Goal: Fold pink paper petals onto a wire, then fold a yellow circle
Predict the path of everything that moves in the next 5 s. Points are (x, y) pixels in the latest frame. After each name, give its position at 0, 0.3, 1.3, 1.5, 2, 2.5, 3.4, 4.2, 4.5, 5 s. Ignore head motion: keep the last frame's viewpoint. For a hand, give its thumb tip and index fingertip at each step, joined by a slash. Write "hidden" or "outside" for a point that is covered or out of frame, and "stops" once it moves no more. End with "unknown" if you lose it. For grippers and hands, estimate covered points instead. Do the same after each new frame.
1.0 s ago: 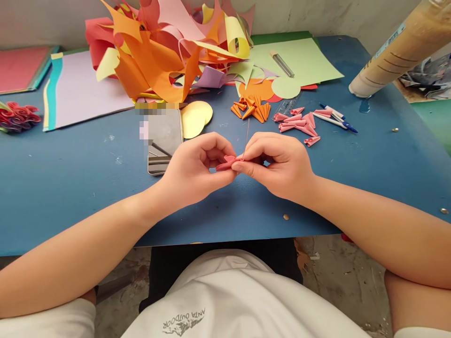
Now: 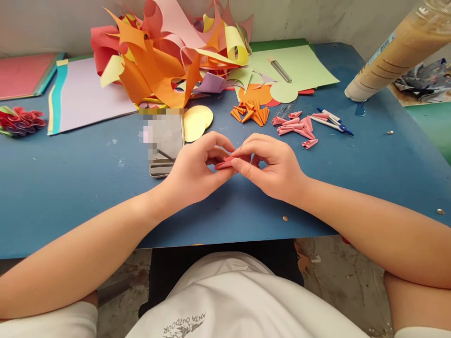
pink paper petal: (226, 162) (229, 167) (228, 152) (229, 153) (231, 160) (227, 157) (227, 163) (226, 166) stops
thin white wire: (273, 118) (300, 101) (242, 140) (244, 141) (246, 155) (244, 151) (247, 157) stops
left hand: (240, 171)/(232, 155) (241, 174)/(236, 166) (241, 166)/(243, 142) (244, 164)/(241, 147) (244, 171)/(233, 165) (245, 167)/(229, 164) (242, 175)/(231, 170) (245, 175)/(232, 160) (248, 179)/(230, 171) (240, 175)/(238, 158)
right hand: (232, 163)/(230, 166) (281, 114)/(262, 124) (230, 164)/(233, 160) (231, 159)/(235, 158) (231, 167)/(241, 164) (232, 160)/(233, 164) (231, 169)/(243, 172) (229, 169)/(236, 173) (230, 180)/(242, 173) (230, 173)/(236, 175)

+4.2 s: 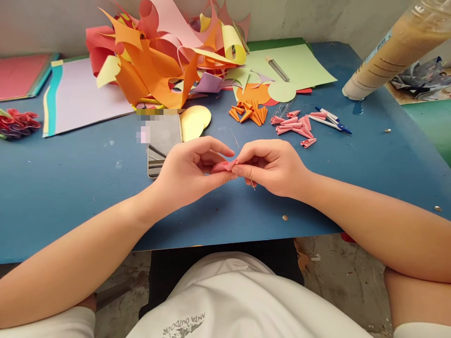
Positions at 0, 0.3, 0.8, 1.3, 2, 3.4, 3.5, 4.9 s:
left hand: (244, 176)/(232, 161) (248, 180)/(229, 172) (240, 176)/(237, 158) (237, 177)/(229, 175) (244, 176)/(231, 175) (242, 174)/(234, 173) (243, 171)/(231, 173) (243, 168)/(228, 172)
right hand: (228, 170)/(235, 173) (230, 181)/(242, 173) (229, 174)/(235, 176) (226, 183)/(241, 174) (226, 184)/(244, 174) (225, 181)/(243, 174) stops

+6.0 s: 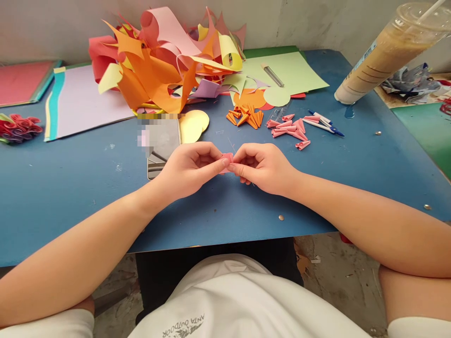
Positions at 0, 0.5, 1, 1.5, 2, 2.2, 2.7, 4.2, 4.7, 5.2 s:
thin white wire: hidden hidden hidden hidden (245, 171) hidden hidden (235, 161) (234, 157) (233, 155)
left hand: (238, 161)/(225, 168) (238, 167)/(226, 171) (233, 174)/(227, 178) (238, 167)/(228, 173) (225, 168)/(211, 171) (225, 165)/(213, 171) (229, 173)/(214, 175) (240, 164)/(230, 177) (240, 174)/(230, 174) (243, 168)/(231, 173)
right hand: (223, 169)/(237, 171) (223, 170)/(239, 173) (220, 182)/(237, 179) (221, 175)/(237, 177) (224, 178)/(239, 177) (225, 178)/(238, 178) (221, 177)/(238, 179) (222, 175)/(242, 177) (220, 180)/(235, 180) (224, 176)/(231, 177)

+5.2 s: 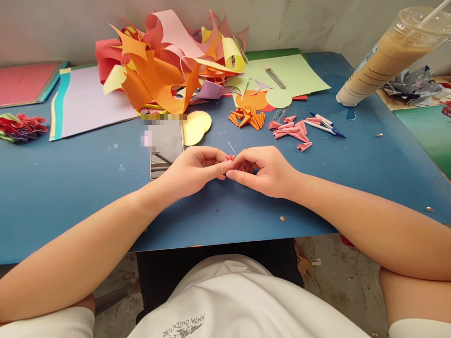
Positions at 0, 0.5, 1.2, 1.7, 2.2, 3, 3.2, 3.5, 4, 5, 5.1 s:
pink paper petal: (231, 160) (231, 161) (230, 168) (229, 168) (225, 163) (226, 163) (229, 161) (232, 157) (225, 155) (222, 162) (222, 160)
thin white wire: (235, 156) (237, 149) (235, 152) (235, 147) (251, 142) (253, 138) (254, 139) (263, 127) (245, 141) (257, 143) (256, 138)
left hand: (246, 168)/(234, 173) (240, 165)/(233, 171) (235, 166)/(206, 162) (240, 171)/(232, 167) (230, 167)/(228, 164) (229, 154)/(224, 159) (225, 161)/(226, 154) (233, 176)/(233, 154) (228, 160)/(225, 158) (235, 172)/(225, 164) (235, 171)/(223, 162)
right hand: (226, 176)/(233, 177) (234, 169)/(239, 174) (232, 170)/(240, 178) (233, 168)/(236, 174) (242, 148)/(247, 117) (239, 150)/(248, 139) (238, 151)/(250, 133) (240, 151)/(244, 148) (247, 146)/(256, 145) (235, 166)/(238, 164) (231, 166)/(236, 161)

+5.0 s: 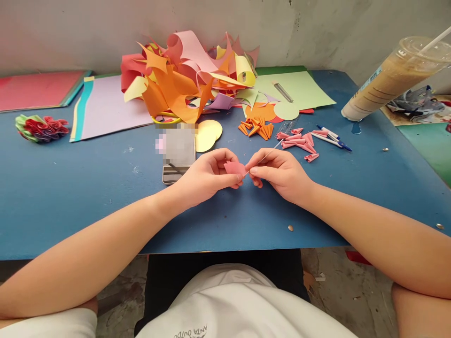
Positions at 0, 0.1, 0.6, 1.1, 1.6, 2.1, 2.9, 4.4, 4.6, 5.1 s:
pink paper petal: (235, 169) (235, 167) (236, 167) (237, 176) (233, 175) (233, 180) (236, 172) (239, 171) (239, 167) (244, 172)
thin white wire: (269, 152) (269, 148) (270, 142) (273, 154) (269, 149) (280, 157) (258, 148) (257, 148) (260, 146) (264, 144)
left hand: (248, 179)/(238, 171) (248, 178)/(235, 169) (251, 179)/(237, 171) (250, 189)/(236, 177) (252, 186)/(239, 176) (247, 193)/(240, 188) (249, 183)/(247, 181) (185, 169)/(176, 140) (185, 165)/(172, 136) (252, 187)/(237, 189)
right hand: (247, 173)/(250, 171) (244, 173)/(248, 168) (242, 173)/(249, 175) (243, 190)/(245, 190) (245, 180)/(241, 186) (244, 190)/(243, 193) (243, 177)/(248, 179) (242, 175)/(253, 174) (243, 170)/(255, 172) (244, 174)/(253, 175)

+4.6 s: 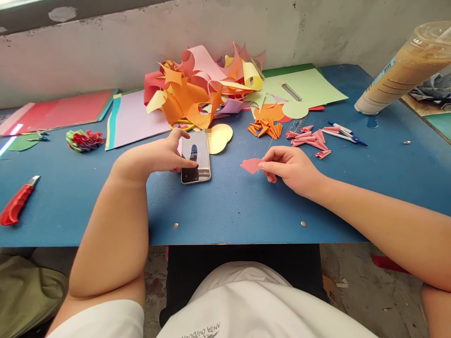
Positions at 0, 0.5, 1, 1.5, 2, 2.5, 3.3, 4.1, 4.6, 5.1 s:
pink paper petal: (251, 165) (255, 170) (250, 175) (248, 173) (248, 173) (249, 175) (247, 176) (248, 171) stops
thin white wire: (270, 145) (274, 143) (271, 146) (269, 148) (270, 148) (270, 149) (269, 149) (273, 146) (272, 143) (285, 145)
left hand: (201, 166)/(189, 141) (263, 183)/(250, 185) (255, 188)/(236, 185) (207, 154)/(190, 133) (194, 152)/(190, 131) (185, 154)/(191, 137) (190, 183)/(182, 174) (253, 182)/(243, 163) (263, 178)/(251, 179) (262, 183)/(255, 181)
right hand: (255, 168)/(266, 169) (256, 171)/(264, 172) (252, 179)/(263, 180) (251, 178)/(263, 178) (252, 179)/(263, 180) (253, 179)/(263, 180) (251, 179)/(262, 180) (250, 176)/(262, 177) (250, 176)/(263, 176) (253, 183)/(261, 180)

